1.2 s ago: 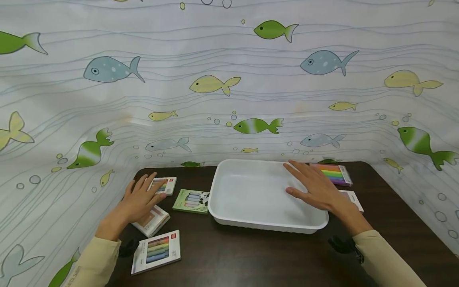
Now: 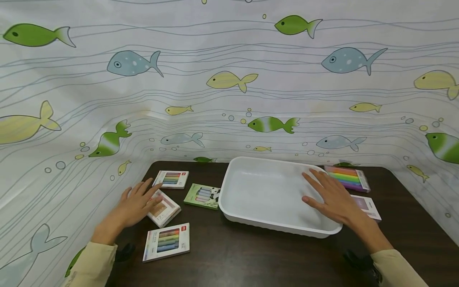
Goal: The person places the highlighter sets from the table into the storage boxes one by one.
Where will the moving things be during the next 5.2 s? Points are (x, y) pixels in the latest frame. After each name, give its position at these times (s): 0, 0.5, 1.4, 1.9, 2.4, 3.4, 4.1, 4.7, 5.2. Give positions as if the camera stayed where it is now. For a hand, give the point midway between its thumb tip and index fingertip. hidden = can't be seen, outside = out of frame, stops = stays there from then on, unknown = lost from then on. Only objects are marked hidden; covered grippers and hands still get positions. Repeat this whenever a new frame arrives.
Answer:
white and tan highlighter box: (163, 209) (163, 209) (163, 209) (163, 209) (159, 207) (160, 204) (173, 188) (194, 184) (206, 174)
left hand: (155, 193) (156, 194) (146, 194) (144, 202) (146, 206) (144, 195) (158, 176) (179, 170) (192, 159)
right hand: (302, 187) (317, 187) (324, 192) (328, 190) stops

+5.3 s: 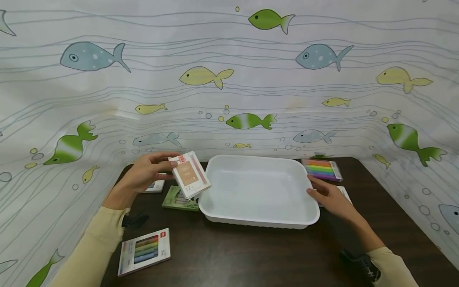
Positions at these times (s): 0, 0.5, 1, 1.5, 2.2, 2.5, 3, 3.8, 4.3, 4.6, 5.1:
white and tan highlighter box: (189, 174) (228, 186) (235, 196) (238, 200) stops
left hand: (174, 160) (218, 171) (226, 182) (221, 172) (190, 166) (180, 169) (162, 176) (136, 178) stops

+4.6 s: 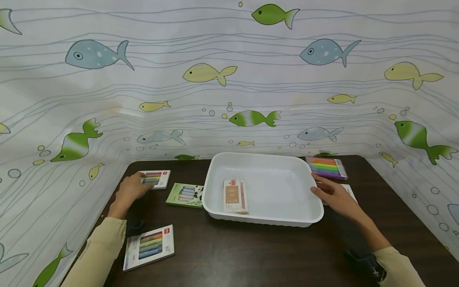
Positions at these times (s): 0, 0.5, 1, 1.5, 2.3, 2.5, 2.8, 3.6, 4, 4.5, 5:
small white highlighter box with red logo: (153, 179) (159, 180) (157, 177) (159, 165) (199, 175) (209, 179) (217, 186) (233, 199) stops
left hand: (141, 183) (142, 179) (141, 171) (141, 158) (183, 165) (193, 169) (203, 173) (211, 175) (191, 169) (174, 191) (170, 192)

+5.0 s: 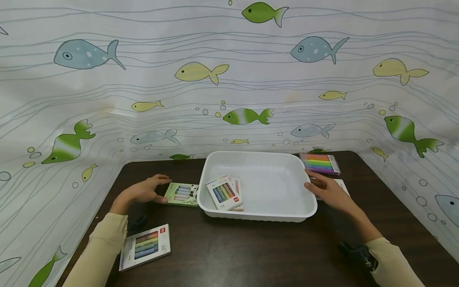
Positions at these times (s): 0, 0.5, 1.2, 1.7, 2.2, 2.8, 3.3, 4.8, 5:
green cow-print highlighter box: (182, 194) (182, 195) (184, 193) (184, 190) (171, 173) (200, 178) (216, 187) (225, 198) (225, 198)
left hand: (165, 192) (165, 194) (170, 184) (167, 180) (154, 164) (182, 169) (200, 176) (195, 178) (190, 181)

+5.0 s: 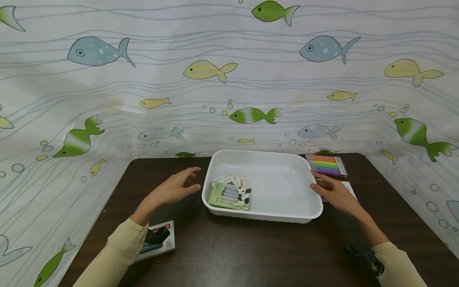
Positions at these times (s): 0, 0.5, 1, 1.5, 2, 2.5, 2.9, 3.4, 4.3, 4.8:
white highlighter box with rainbow edge: (153, 244) (153, 244) (153, 244) (155, 243) (165, 235) (167, 236) (172, 226) (174, 223) (172, 219) (181, 204)
left hand: (195, 178) (173, 220) (166, 230) (169, 231) (178, 226) (178, 231) (185, 218) (185, 214) (173, 204) (174, 188)

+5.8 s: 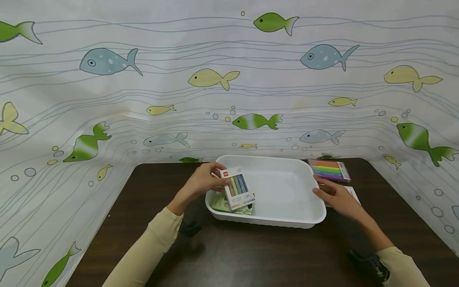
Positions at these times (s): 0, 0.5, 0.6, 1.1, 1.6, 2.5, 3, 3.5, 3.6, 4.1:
white highlighter box with rainbow edge: (237, 187) (241, 176) (251, 178) stops
white and mauve highlighter box: (351, 192) (351, 192) (351, 192) (351, 192) (351, 192) (351, 192) (351, 192) (341, 194) stops
left hand: (224, 176) (222, 165) (220, 162) (211, 163) (211, 167) stops
right hand: (312, 184) (312, 184) (313, 184) (313, 184) (313, 184) (336, 182) (352, 194) (347, 196) (346, 196) (343, 193)

